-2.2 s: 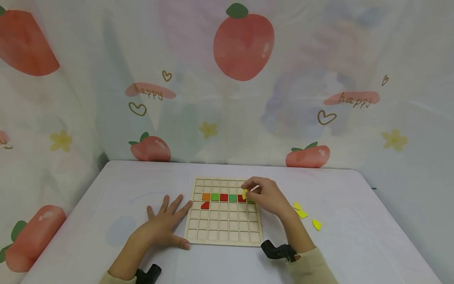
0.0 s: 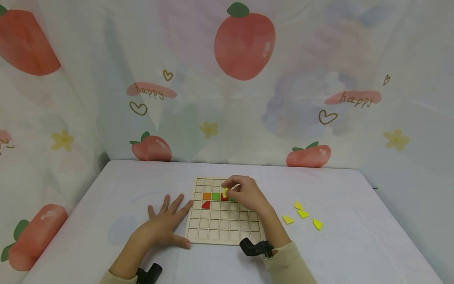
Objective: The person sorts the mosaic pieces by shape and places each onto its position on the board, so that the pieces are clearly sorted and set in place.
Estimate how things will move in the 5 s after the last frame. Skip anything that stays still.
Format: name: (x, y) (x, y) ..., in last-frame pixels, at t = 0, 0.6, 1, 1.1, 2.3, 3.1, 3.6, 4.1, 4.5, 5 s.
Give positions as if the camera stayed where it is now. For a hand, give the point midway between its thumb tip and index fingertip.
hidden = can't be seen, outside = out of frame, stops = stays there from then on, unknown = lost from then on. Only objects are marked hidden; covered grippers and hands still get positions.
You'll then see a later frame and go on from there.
yellow quarter-circle mosaic piece: (225, 192) (222, 195) (222, 197) (221, 197) (215, 202) (214, 203) stops
right hand: (233, 189) (230, 192) (230, 193) (229, 193) (224, 198) (222, 201) stops

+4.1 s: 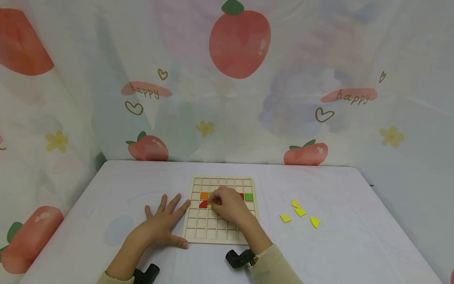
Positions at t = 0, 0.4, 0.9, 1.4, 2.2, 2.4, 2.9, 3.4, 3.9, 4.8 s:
right hand: (220, 204) (221, 204) (222, 202) (231, 196) (253, 195) (261, 196) (272, 196) (282, 194) (289, 194) (300, 192)

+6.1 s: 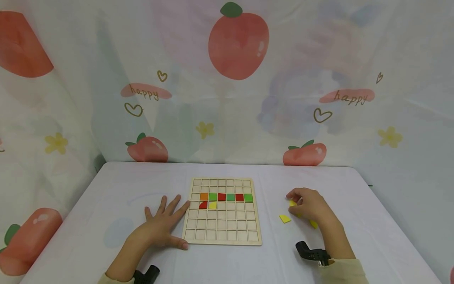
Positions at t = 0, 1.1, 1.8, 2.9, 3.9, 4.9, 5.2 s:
yellow quarter-circle mosaic piece: (292, 204) hidden (284, 197) (276, 196) (268, 196) (252, 193) (249, 193)
right hand: (295, 204) (296, 201) (290, 196) (282, 194) (274, 194) (259, 190) (256, 190)

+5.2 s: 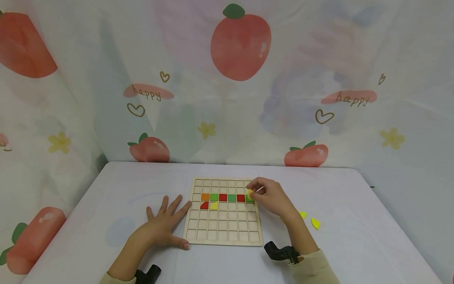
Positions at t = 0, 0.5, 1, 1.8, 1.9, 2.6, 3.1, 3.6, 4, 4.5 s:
yellow quarter-circle mosaic piece: (250, 194) (242, 194) (235, 194) (229, 200) (228, 201) (224, 205) stops
right hand: (257, 191) (249, 191) (242, 192) (237, 197) (237, 198) (232, 203) stops

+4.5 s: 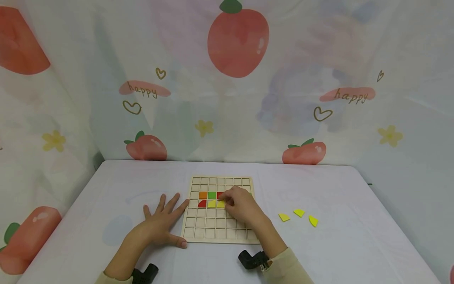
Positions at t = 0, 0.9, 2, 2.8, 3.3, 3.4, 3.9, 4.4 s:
right hand: (231, 201) (242, 195) (273, 193) (284, 197) (286, 212) (286, 214) (287, 217) (285, 209)

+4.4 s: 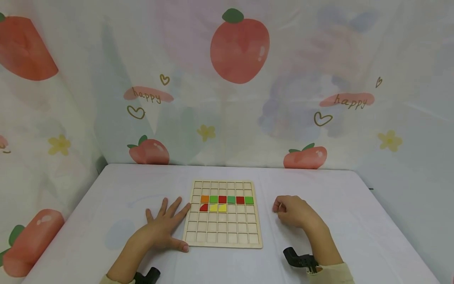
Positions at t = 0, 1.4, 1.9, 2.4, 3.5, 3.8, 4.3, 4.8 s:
yellow quarter-circle mosaic piece: hidden (266, 205) (263, 205) (257, 206) (247, 210) (244, 209) (236, 201) (231, 202)
right hand: (286, 213) (272, 201) (269, 201) (264, 202) (254, 206) (251, 204) (243, 198) (238, 198)

